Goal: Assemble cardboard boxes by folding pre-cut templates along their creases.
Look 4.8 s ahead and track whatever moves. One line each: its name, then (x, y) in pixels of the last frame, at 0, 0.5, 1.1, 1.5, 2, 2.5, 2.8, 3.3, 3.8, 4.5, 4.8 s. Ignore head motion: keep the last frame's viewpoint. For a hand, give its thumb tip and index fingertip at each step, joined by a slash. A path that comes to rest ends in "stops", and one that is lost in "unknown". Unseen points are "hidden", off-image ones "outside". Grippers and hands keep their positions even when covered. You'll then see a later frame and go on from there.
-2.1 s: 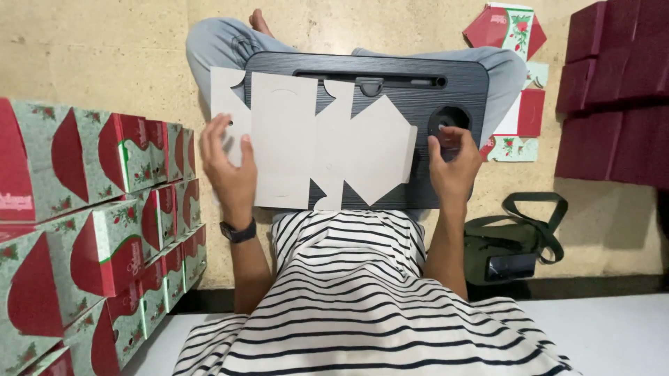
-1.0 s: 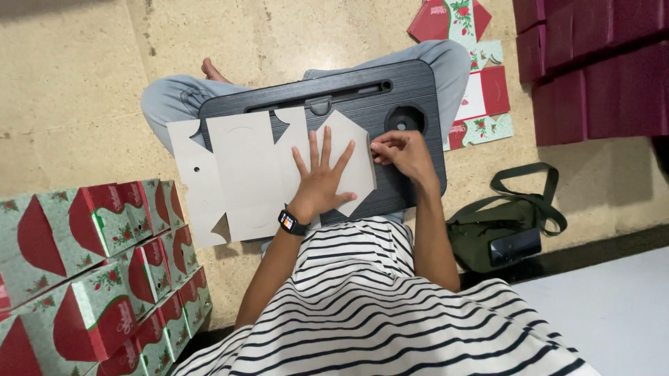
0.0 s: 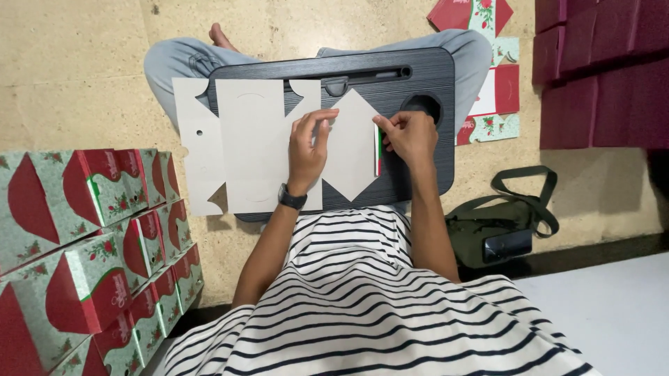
red and green cardboard box template: (283, 145) (283, 143) (282, 144) (282, 143) (282, 143) (282, 143) (283, 144) (284, 144) (283, 143) (281, 143) (243, 143)
left hand: (323, 120)/(337, 116) (325, 122)/(341, 112) (324, 121)/(334, 107) (350, 137)/(338, 104) (353, 135)/(338, 103) (353, 136)/(339, 105) (345, 132)/(342, 106) (337, 129)/(341, 105) (337, 129)/(336, 123) (319, 140)/(328, 121) (284, 137)/(288, 112)
right hand: (378, 119)/(385, 132) (373, 151)/(393, 166) (375, 183)/(389, 167) (436, 137)/(350, 108) (417, 139)/(322, 118) (416, 135)/(323, 117) (361, 116)/(369, 85) (358, 127)/(363, 98) (335, 159)/(339, 123) (351, 152)/(371, 116) (338, 186)/(332, 161)

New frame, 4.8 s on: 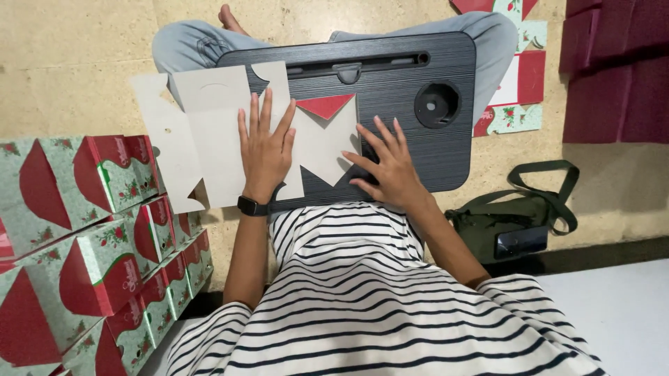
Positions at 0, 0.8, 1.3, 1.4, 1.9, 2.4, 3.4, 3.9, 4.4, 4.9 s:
red and green cardboard box template: (251, 134) (253, 123) (254, 123) (254, 123) (254, 123) (254, 129) (286, 129) (283, 130) (281, 130) (290, 132)
left hand: (293, 127)/(297, 101) (329, 157)/(298, 89) (324, 152)/(299, 91) (324, 152)/(300, 92) (325, 150)/(313, 97) (325, 158)/(316, 106) (354, 160)/(331, 105) (344, 152)/(322, 108) (339, 150)/(314, 105) (331, 195)/(333, 137)
right hand: (347, 180)/(341, 154) (331, 136)/(353, 98) (330, 155)/(371, 87) (331, 157)/(360, 89) (332, 157)/(312, 87) (340, 165)/(348, 95) (349, 144)/(367, 107) (345, 144)/(359, 105) (346, 138)/(372, 99) (357, 131)/(390, 96)

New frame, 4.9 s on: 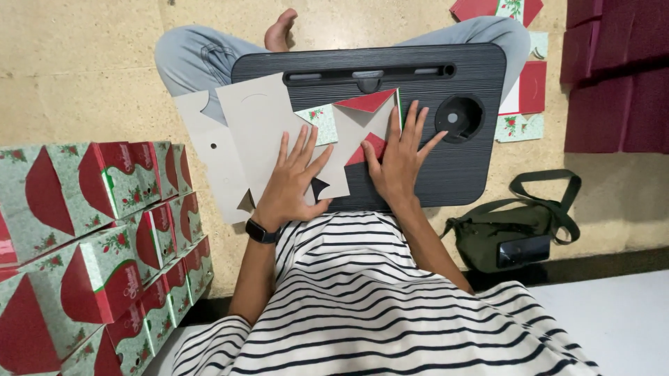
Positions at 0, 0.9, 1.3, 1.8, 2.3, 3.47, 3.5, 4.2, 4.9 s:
red and green cardboard box template: (294, 140) (295, 148) (295, 148) (309, 152) (309, 154) (364, 127) (364, 127) (359, 121) (360, 121)
left hand: (334, 203)/(336, 146) (323, 159)/(327, 140) (327, 167)/(326, 141) (321, 220)/(316, 153) (324, 216)/(319, 153) (353, 205)/(366, 130) (353, 203)/(366, 131) (333, 143)/(311, 111) (311, 152)/(309, 118)
right hand: (360, 140)/(393, 106) (353, 148)/(358, 120) (325, 161)/(351, 118) (339, 167)/(368, 128) (342, 168)/(364, 126) (393, 135)/(426, 106) (394, 135)/(426, 106) (391, 136)/(383, 99) (339, 150)/(370, 102)

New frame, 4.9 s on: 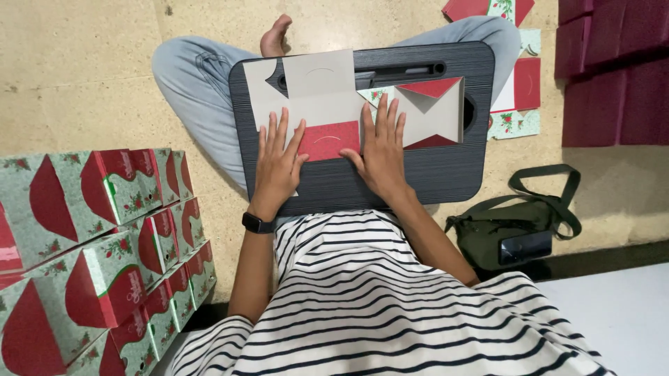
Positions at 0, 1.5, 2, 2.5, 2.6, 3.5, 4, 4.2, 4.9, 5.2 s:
red and green cardboard box template: (356, 121) (357, 120) (357, 123) (356, 124) (356, 125) (362, 136) (376, 146) stops
left hand: (309, 153)/(306, 120) (326, 151)/(293, 79) (321, 150)/(307, 113) (317, 144)/(317, 105) (318, 143)/(321, 104) (305, 136)/(294, 104) (297, 125)/(282, 92) (300, 151)/(299, 130) (331, 145)/(311, 114) (325, 146)/(286, 120)
right hand: (337, 150)/(366, 102) (350, 151)/(356, 107) (349, 151)/(364, 109) (353, 152)/(345, 110) (354, 153)/(341, 104) (368, 167)/(362, 114) (376, 176)/(376, 124) (374, 174)/(378, 123) (370, 171)/(377, 116) (370, 171)/(377, 115)

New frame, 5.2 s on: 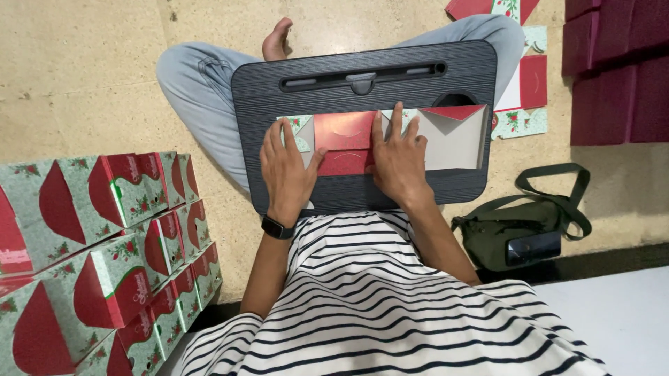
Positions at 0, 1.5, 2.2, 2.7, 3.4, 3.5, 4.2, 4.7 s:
left hand: (326, 147)/(287, 122) (311, 163)/(292, 144) (282, 160)/(283, 141) (273, 139)/(271, 119) (305, 206)/(288, 131) (326, 225)/(294, 133) (299, 157)/(298, 143) (306, 152)/(309, 140)
right hand: (371, 172)/(378, 116) (371, 171)/(377, 116) (369, 171)/(376, 116) (370, 172)/(375, 113) (355, 171)/(354, 120) stops

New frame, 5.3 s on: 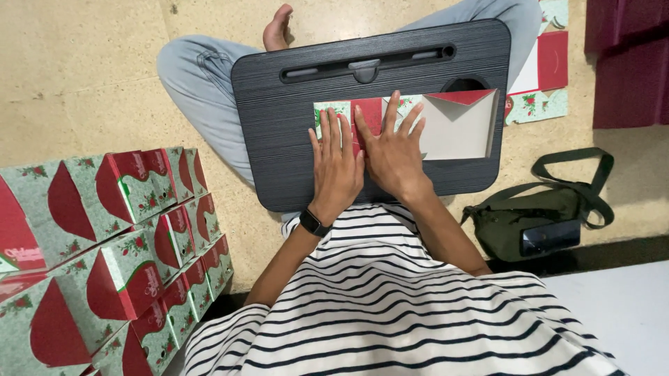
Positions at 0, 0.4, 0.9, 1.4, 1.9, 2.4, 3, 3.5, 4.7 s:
red and green cardboard box template: (399, 128) (400, 129) (399, 129) (384, 131) (389, 142) (417, 188) (299, 140) (289, 123) (300, 145)
left hand: (361, 152)/(344, 116) (364, 151)/(346, 116) (360, 156)/(335, 112) (297, 150)/(272, 123) (313, 174)/(289, 137) (297, 161)/(360, 158) (270, 166)/(279, 168) (265, 160)/(289, 144) (298, 162)/(279, 140)
right hand: (366, 156)/(357, 108) (372, 152)/(358, 109) (366, 160)/(357, 109) (363, 163)/(357, 108) (373, 182)/(377, 113) (436, 234)/(402, 216) (402, 162)/(407, 120) (397, 136)/(398, 137) (401, 133)/(404, 134)

